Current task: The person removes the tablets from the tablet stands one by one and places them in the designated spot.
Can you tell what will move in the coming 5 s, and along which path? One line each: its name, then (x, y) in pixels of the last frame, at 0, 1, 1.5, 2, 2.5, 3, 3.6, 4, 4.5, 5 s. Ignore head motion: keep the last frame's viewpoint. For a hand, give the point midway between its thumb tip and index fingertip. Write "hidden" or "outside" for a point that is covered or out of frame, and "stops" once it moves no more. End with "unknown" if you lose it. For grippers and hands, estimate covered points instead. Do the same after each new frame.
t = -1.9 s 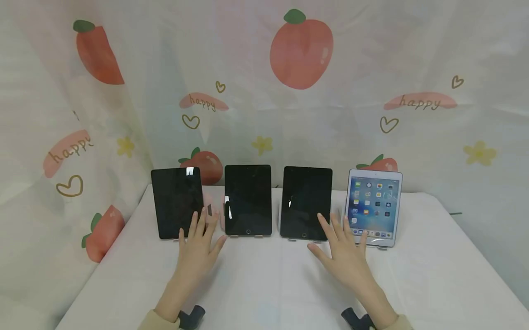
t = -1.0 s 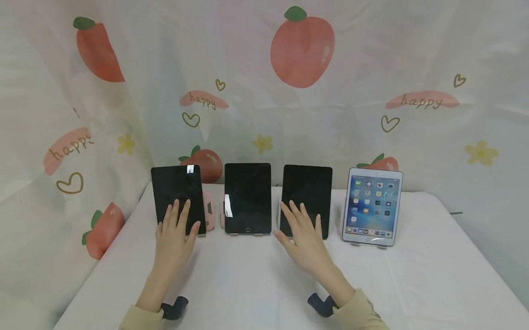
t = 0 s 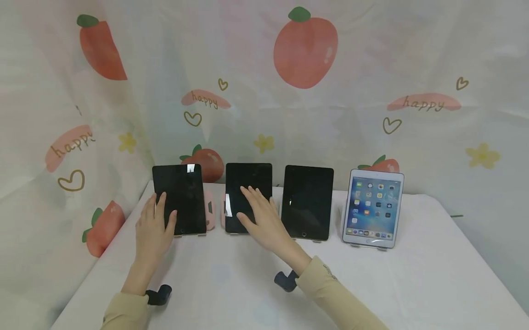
black tablet: (179, 200) (179, 200) (179, 200) (180, 199) (180, 199) (180, 199) (180, 197) (180, 195) (179, 201) (179, 216)
left hand: (180, 203) (168, 186) (163, 179) (160, 176) (163, 175) (164, 175) (164, 173) (164, 170) (163, 174) (163, 185)
right hand: (249, 200) (223, 181) (215, 175) (211, 173) (211, 174) (210, 173) (211, 172) (213, 170) (213, 174) (214, 187)

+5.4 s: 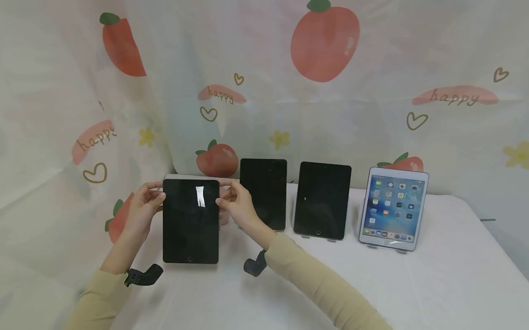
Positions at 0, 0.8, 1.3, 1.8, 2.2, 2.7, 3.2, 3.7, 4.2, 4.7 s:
black tablet: (191, 221) (190, 241) (189, 254) (188, 264) (186, 268) (186, 270) stops
left hand: (177, 189) (180, 207) (183, 219) (184, 229) (183, 233) (182, 236) (182, 237) (182, 235) (187, 230) (204, 225)
right hand: (227, 192) (227, 212) (226, 223) (227, 233) (226, 237) (228, 238) (231, 238) (230, 239) (232, 237) (245, 230)

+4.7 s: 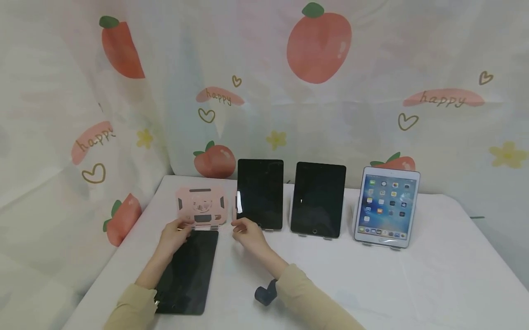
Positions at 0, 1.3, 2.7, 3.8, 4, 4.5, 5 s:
black tablet: (260, 194) (260, 194) (260, 194) (260, 194) (261, 195) (259, 196) (256, 207)
left hand: (202, 224) (234, 187) (248, 170) (248, 170) (248, 170) (245, 174) (240, 183)
right hand: (243, 229) (287, 195) (292, 170) (293, 171) (295, 170) (292, 174) (291, 185)

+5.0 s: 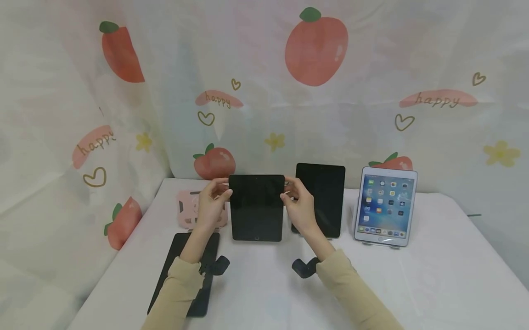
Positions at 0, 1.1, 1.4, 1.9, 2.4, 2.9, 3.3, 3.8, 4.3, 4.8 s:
black tablet: (257, 208) (254, 241) (253, 246) (254, 254) (254, 261) (254, 266) (255, 270) (254, 273) stops
left hand: (241, 185) (238, 212) (237, 215) (239, 221) (240, 227) (241, 232) (242, 237) stops
right hand: (291, 186) (292, 215) (289, 220) (290, 226) (290, 230) (289, 234) (289, 240) stops

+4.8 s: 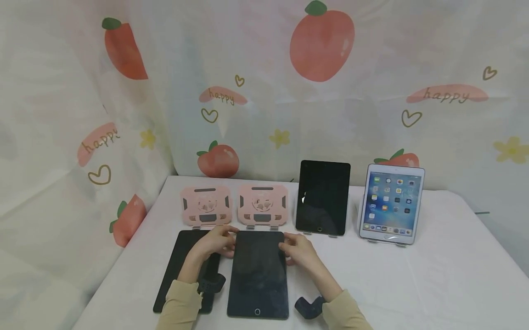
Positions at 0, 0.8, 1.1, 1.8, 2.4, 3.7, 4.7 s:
left hand: (246, 236) (259, 227) (267, 227) (293, 218) (302, 199) (308, 176) (311, 176)
right hand: (292, 239) (303, 233) (314, 226) (350, 212) (361, 202) (359, 177) (360, 177)

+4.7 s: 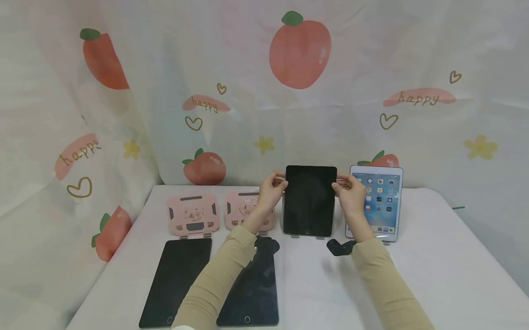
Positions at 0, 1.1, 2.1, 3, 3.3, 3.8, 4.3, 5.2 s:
black tablet: (310, 201) (311, 219) (311, 251) (312, 265) (312, 267) (311, 270) (311, 274) (311, 276)
left hand: (296, 180) (296, 194) (293, 221) (293, 234) (293, 236) (290, 237) (291, 241) (292, 243)
right hand: (343, 179) (347, 195) (346, 221) (343, 234) (343, 237) (342, 240) stops

